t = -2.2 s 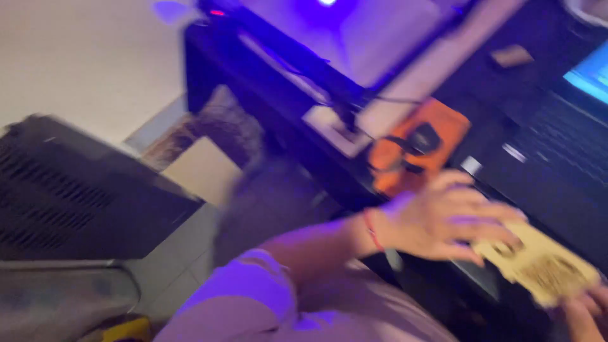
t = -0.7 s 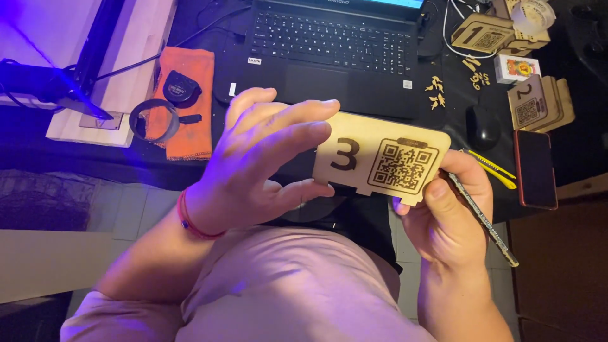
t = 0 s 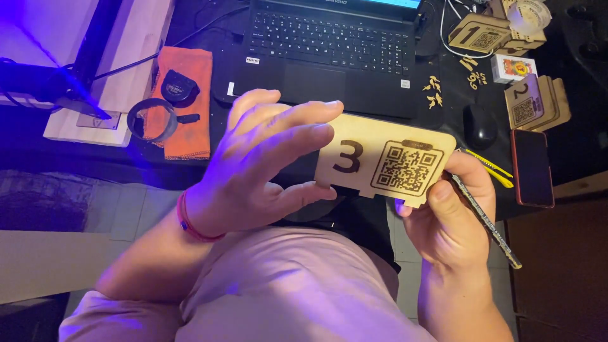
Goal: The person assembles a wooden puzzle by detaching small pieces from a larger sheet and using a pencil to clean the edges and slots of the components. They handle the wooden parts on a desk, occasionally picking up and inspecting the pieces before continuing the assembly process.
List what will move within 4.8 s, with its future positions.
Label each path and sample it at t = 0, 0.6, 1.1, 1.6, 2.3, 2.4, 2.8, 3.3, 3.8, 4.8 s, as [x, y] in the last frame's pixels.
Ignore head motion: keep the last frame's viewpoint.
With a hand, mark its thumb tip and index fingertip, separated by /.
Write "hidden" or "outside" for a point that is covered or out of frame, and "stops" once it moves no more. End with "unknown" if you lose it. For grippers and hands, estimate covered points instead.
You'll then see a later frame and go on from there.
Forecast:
wooden plaque with number 3 and QR code: [383, 159] [382, 160] [382, 163] [382, 163] [379, 143] [379, 144] [380, 144] [380, 144] [380, 145] [371, 145]
black pencil: [485, 220] [483, 220] [484, 224] [481, 223] [471, 200] [472, 201] [473, 203] [473, 204] [471, 205] [461, 207]
left hand: [334, 193]/[329, 136] [332, 194]/[331, 135] [330, 196]/[327, 138] [328, 199]/[327, 143] [334, 182]/[329, 118] [335, 182]/[329, 119] [335, 181]/[330, 119] [335, 182]/[329, 120] [333, 181]/[328, 120] [328, 176]/[323, 122]
right hand: [437, 192]/[437, 159] [436, 192]/[438, 159] [436, 195]/[437, 165] [433, 193]/[435, 165] [426, 171]/[426, 146] [426, 170]/[426, 146] [427, 171]/[428, 147] [428, 173]/[429, 148] [427, 174]/[428, 148] [415, 175]/[416, 149]

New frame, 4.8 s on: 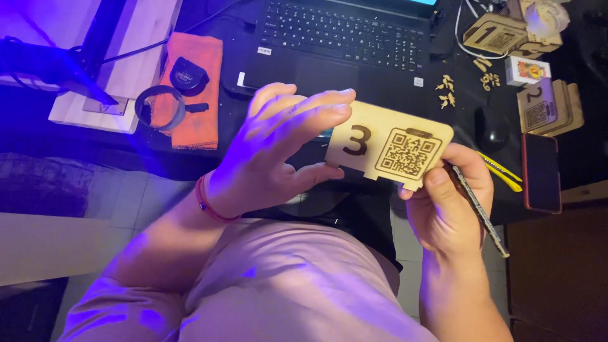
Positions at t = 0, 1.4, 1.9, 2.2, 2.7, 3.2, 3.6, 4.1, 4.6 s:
wooden plaque with number 3 and QR code: [388, 143] [275, 129] stops
black pencil: [479, 210] [392, 224] [458, 215] [449, 194] [468, 242] [461, 228] [469, 228] [461, 222] [465, 220]
slotted wooden strip: hidden [439, 162] [439, 162] [439, 162] [405, 208] [402, 211] [409, 210] [410, 200] [411, 198]
left hand: [345, 173]/[343, 117] [330, 172]/[339, 150] [366, 180]/[373, 167] [373, 191]/[376, 183] [424, 202]/[428, 181] [416, 207]/[392, 216] [405, 213]/[393, 209] [391, 203]/[395, 203] [387, 204]/[397, 200]
right hand: [432, 176]/[434, 149] [379, 198]/[372, 189] [436, 196]/[453, 198] [426, 182]/[453, 182] [434, 226]/[457, 227] [424, 225]/[445, 205] [440, 205]/[439, 194] [426, 197]/[427, 195] [429, 191]/[427, 192]

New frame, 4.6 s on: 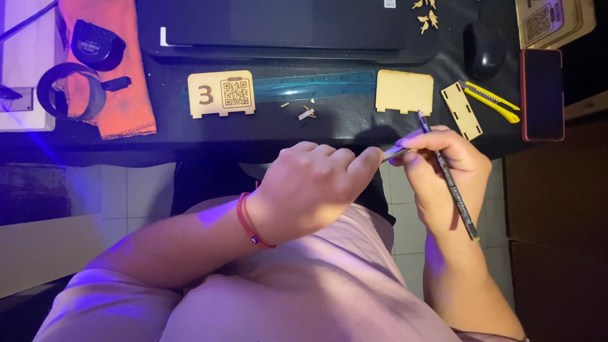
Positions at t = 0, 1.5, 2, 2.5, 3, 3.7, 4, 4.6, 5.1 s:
black pencil: [447, 176] [405, 155] [422, 157] [402, 154] [407, 154] [397, 191] [376, 188] [380, 196] [380, 196]
slotted wooden strip: [388, 154] [359, 113] [364, 132] [366, 132] [354, 133] [360, 143] [366, 141] [357, 158] [357, 158]
left hand: [355, 170]/[366, 164] [353, 134]/[356, 112] [356, 142]/[365, 131] [359, 147]/[362, 132] [346, 141]/[356, 138] [346, 141]/[337, 122] [348, 129]/[346, 131] [343, 139]/[336, 145] [346, 136]/[342, 143]
right hand: [404, 147]/[401, 148] [395, 127]/[389, 137] [402, 123]/[401, 118] [395, 124]/[393, 117] [395, 123]/[394, 116] [362, 143]/[357, 159] [365, 154]/[364, 168] [348, 156]/[352, 171] [357, 154]/[360, 184]

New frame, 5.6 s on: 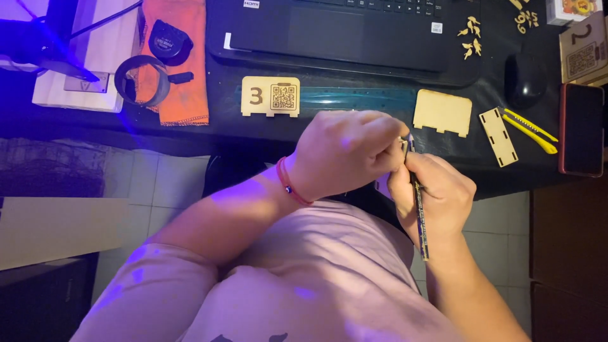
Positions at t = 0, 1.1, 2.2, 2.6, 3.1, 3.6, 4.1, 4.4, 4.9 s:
black pencil: [418, 198] [428, 200] [431, 201] [457, 201] [479, 213] [449, 164] [449, 180] [502, 193] [481, 152]
slotted wooden strip: [394, 161] [411, 157] [405, 157] [415, 150] [440, 167] [416, 142] [415, 141] [433, 148] [434, 129]
left hand: [383, 135]/[392, 136] [407, 137]/[423, 130] [398, 128]/[416, 122] [364, 75]/[379, 65] [306, 101]/[317, 103] [327, 127]/[330, 112] [388, 151]/[394, 137] [404, 144]/[415, 138] [409, 119]/[419, 117]
right hand: [401, 157]/[406, 190] [408, 152]/[411, 181] [410, 152]/[403, 162] [427, 148]/[412, 169] [451, 166]/[439, 177] [425, 137]/[425, 138] [416, 149]/[421, 144] [469, 159]/[478, 155] [478, 154]/[476, 133]

